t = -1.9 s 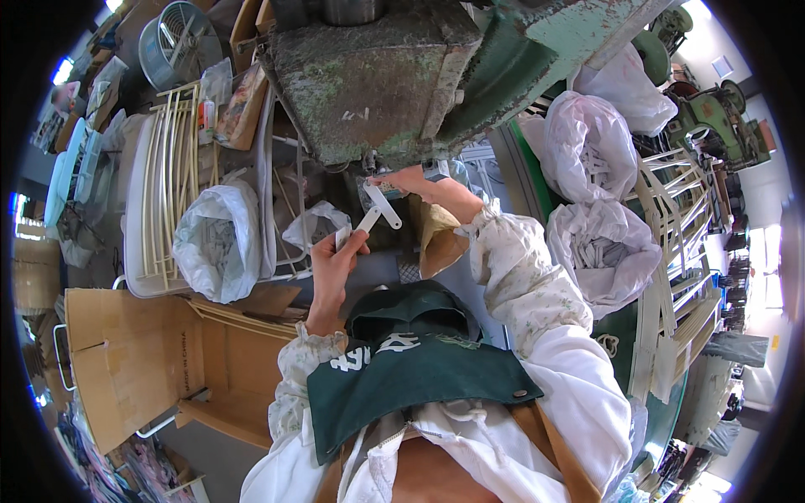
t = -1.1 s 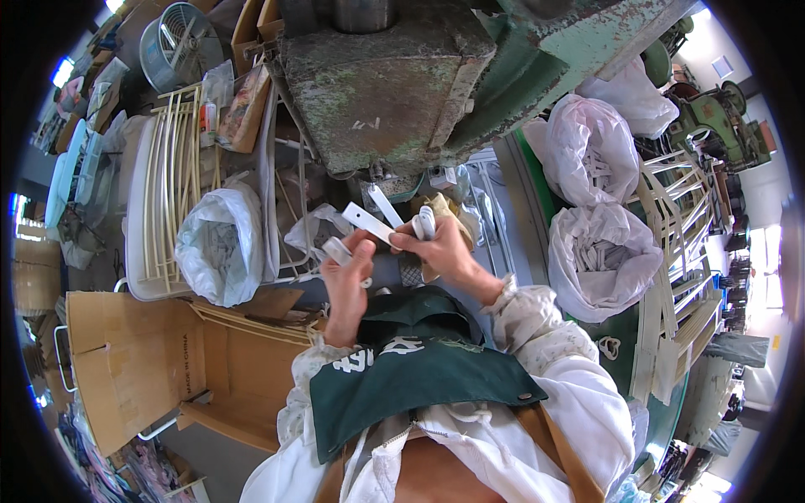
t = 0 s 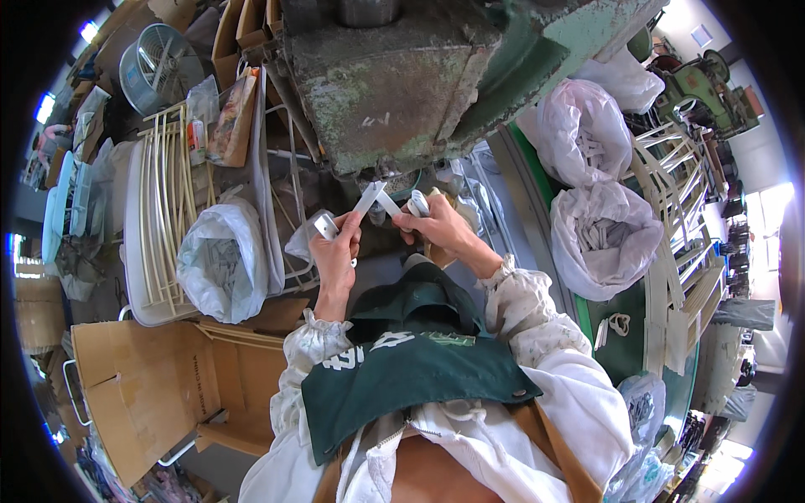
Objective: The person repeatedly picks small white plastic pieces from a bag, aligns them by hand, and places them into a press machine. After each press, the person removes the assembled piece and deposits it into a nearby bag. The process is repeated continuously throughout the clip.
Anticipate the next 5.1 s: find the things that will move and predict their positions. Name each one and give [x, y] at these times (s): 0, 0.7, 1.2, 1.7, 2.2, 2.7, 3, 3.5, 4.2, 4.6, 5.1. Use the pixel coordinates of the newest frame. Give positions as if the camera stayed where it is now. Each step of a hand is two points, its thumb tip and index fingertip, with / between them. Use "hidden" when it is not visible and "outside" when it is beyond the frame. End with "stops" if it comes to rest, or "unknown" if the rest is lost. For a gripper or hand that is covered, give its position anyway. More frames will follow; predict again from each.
white square-ended strip with holes: [328, 230] [320, 223] [349, 259] [351, 215] [344, 211] [354, 259] [359, 237] [360, 234] [373, 232] [362, 234] [357, 234]
small stack of white strips: [418, 204] [427, 198] [411, 192] [395, 187] [432, 179] hidden hidden hidden hidden hidden [441, 177]
white rounded strip with holes: hidden hidden hidden [399, 204] [386, 210] stops
left hand: [357, 213]/[359, 215] [339, 209]/[346, 213] [344, 238]/[357, 222] [363, 202]/[370, 205] [366, 199]/[367, 205] [344, 247]/[370, 241] [352, 232]/[359, 226] [357, 231]/[363, 223] [372, 231]/[379, 223] [361, 235]/[367, 224] [355, 235]/[365, 227]
right hand: [397, 219]/[404, 230] [404, 209]/[406, 217] [456, 183]/[450, 182] [382, 186]/[381, 195] [406, 179]/[400, 173] [388, 176]/[386, 167] [416, 178]/[415, 169] [397, 166]/[397, 157] [403, 166]/[403, 157] [414, 165]/[415, 156] [392, 191]/[394, 183]

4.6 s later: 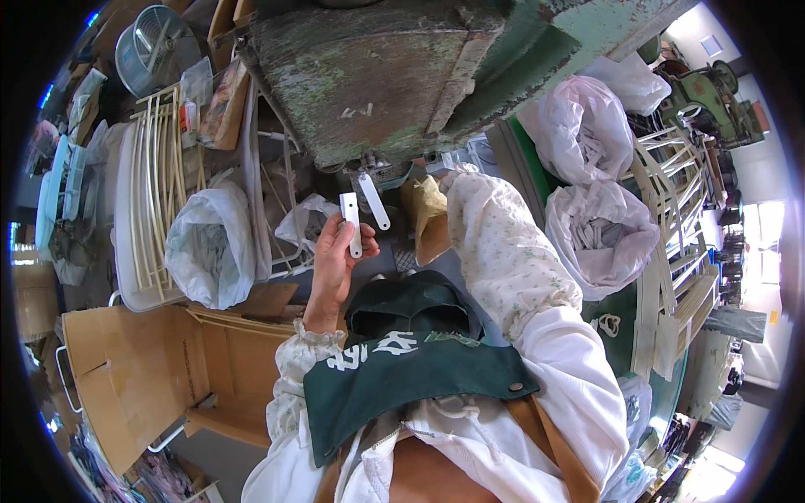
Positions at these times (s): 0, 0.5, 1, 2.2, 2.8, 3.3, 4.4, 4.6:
white square-ended strip with holes: [351, 224] [345, 224] [355, 190] hidden hidden hidden hidden hidden
small stack of white strips: hidden [435, 168] [398, 185] hidden [391, 181] hidden hidden hidden
left hand: [349, 225]/[357, 214] [343, 225]/[354, 217] [353, 193]/[366, 195] [308, 213]/[330, 210] [356, 210]/[368, 209] [307, 219]/[312, 215] [226, 249]/[211, 227] [227, 235]/[210, 244]
right hand: [409, 154]/[411, 145] [384, 181]/[387, 173] [381, 199]/[385, 194] [551, 144]/[538, 150] [382, 181]/[385, 181] [409, 182]/[399, 185] [400, 171]/[391, 163] [400, 167]/[396, 162]

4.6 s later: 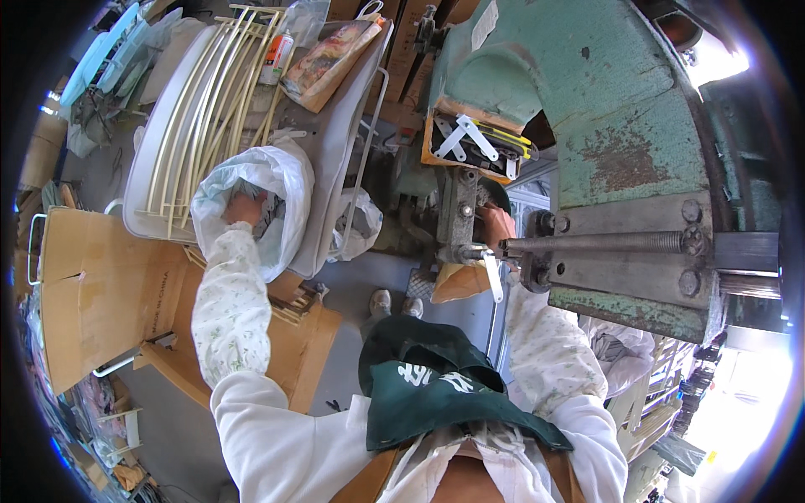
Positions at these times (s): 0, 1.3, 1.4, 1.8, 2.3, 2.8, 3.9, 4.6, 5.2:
small stack of white strips: hidden hidden hidden [526, 282] [504, 277] [507, 274] [518, 271] [530, 256] hidden
white square-ended strip with holes: hidden [414, 268] [432, 272] [479, 309] [466, 263] [467, 253] hidden hidden hidden
handful of white square-ended strips: hidden [381, 263] [397, 272] [402, 302] [420, 272] [424, 250] [424, 265] [433, 284] [446, 306]
white square-ended strip with holes: hidden hidden hidden hidden hidden hidden hidden [429, 257] [451, 272]
left hand: [264, 197]/[240, 196] [393, 264]/[400, 271] [407, 270]/[416, 277] [418, 306]/[430, 316] [452, 279]/[455, 280] [458, 264]/[456, 266] [435, 272]/[441, 269] [434, 270]/[446, 276] [445, 286]/[446, 299]
right hand: [481, 222]/[478, 214] [482, 248]/[484, 239] [482, 247]/[484, 238] [509, 293]/[502, 278] [489, 282]/[491, 282] [488, 281]/[484, 294] [515, 276]/[506, 277] [508, 247]/[510, 240] [479, 206]/[482, 198]

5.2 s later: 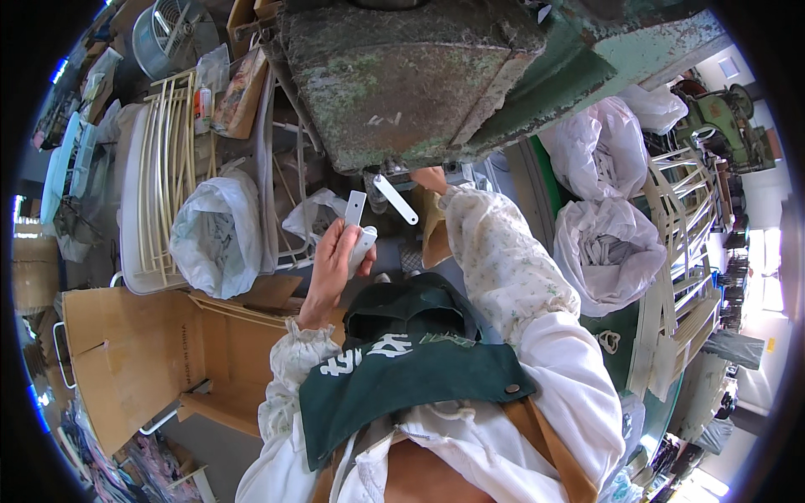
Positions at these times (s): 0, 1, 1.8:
handful of white square-ended strips: [362, 245] [374, 219] [362, 228]
white square-ended strip with holes: [353, 213] [372, 186] [364, 198]
left hand: [352, 227]/[361, 239] [371, 195]/[379, 214] [359, 207]/[368, 228]
right hand: [402, 156]/[403, 148] [396, 200]/[405, 211] [401, 206]/[407, 214]

